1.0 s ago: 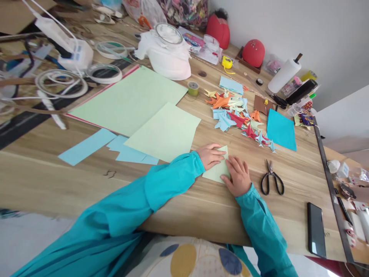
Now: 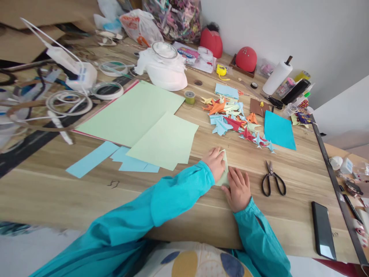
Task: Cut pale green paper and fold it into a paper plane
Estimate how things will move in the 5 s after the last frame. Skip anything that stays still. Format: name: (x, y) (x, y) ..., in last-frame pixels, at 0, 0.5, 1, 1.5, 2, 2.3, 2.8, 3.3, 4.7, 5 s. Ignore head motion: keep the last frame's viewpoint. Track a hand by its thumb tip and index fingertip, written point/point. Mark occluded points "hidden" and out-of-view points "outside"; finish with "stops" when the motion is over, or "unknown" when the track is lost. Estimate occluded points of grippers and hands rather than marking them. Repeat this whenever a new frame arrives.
left hand: (224, 166)/(223, 162) (225, 166)/(227, 158) (227, 164)/(227, 161) (225, 163)/(226, 162) (221, 166)/(224, 163) (223, 165)/(224, 163) (223, 164)/(224, 162) (218, 164)/(221, 162) (214, 162)/(212, 158) (213, 162)/(215, 156)
right hand: (224, 185)/(226, 173) (222, 184)/(225, 172) (222, 185)/(224, 173) (222, 185)/(225, 173) (224, 187)/(226, 177) (223, 178)/(226, 166) (222, 159)/(223, 154) (225, 160)/(225, 152) (224, 162)/(217, 161) (224, 162)/(216, 160)

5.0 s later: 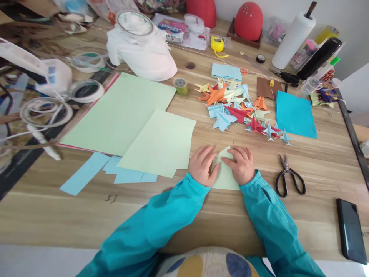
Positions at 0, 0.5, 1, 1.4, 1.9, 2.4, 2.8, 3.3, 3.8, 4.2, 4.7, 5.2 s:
left hand: (217, 163)/(219, 156) (218, 164)/(217, 157) (218, 164)/(216, 156) (221, 164)/(223, 159) (222, 163)/(226, 163) (226, 164)/(230, 164) (229, 167)/(230, 167) (222, 161)/(225, 154) (230, 172)/(232, 161) (228, 171)/(231, 163) (226, 168)/(230, 162) (226, 167)/(231, 162)
right hand: (230, 160)/(221, 159) (230, 160)/(221, 159) (231, 160)/(222, 158) (230, 160)/(221, 159) (231, 158)/(226, 151) (230, 159)/(228, 148) (232, 153)/(229, 151) (233, 154)/(229, 149) (232, 154)/(229, 151) (232, 153)/(229, 149) (234, 152)/(233, 145) (237, 149)/(237, 141)

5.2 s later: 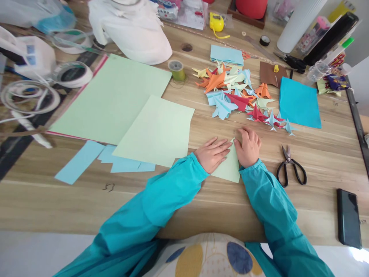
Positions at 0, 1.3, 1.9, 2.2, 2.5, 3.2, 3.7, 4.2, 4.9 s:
right hand: (237, 139)/(237, 131) (237, 137)/(239, 129) (237, 137)/(238, 129) (238, 137)/(238, 129) (238, 137)/(238, 129) (237, 142)/(233, 136) stops

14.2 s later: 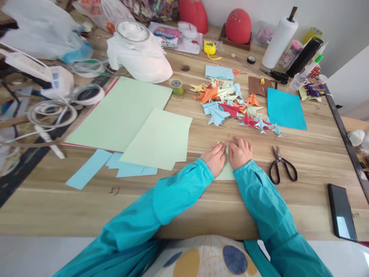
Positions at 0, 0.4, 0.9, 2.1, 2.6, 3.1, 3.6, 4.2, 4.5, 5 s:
folded pale green paper plane: (227, 165) (226, 165) (225, 164) (225, 164) (227, 168) (224, 168) (225, 168) (222, 175) (223, 171) (225, 170)
left hand: (224, 157)/(228, 151) (221, 162)/(225, 157) (222, 168)/(226, 160) (225, 146)/(223, 140) (234, 141)/(224, 148) (225, 129)/(224, 144) (229, 143)/(229, 146) (232, 150)/(225, 153) (231, 150)/(227, 154) (231, 148)/(228, 152)
right hand: (229, 147)/(226, 141) (229, 147)/(227, 141) (224, 151)/(224, 144) (227, 152)/(232, 151) (224, 152)/(232, 157) (222, 154)/(230, 159) (224, 151)/(229, 156) (230, 145)/(233, 151) (233, 143)/(237, 151) (230, 142)/(234, 148)

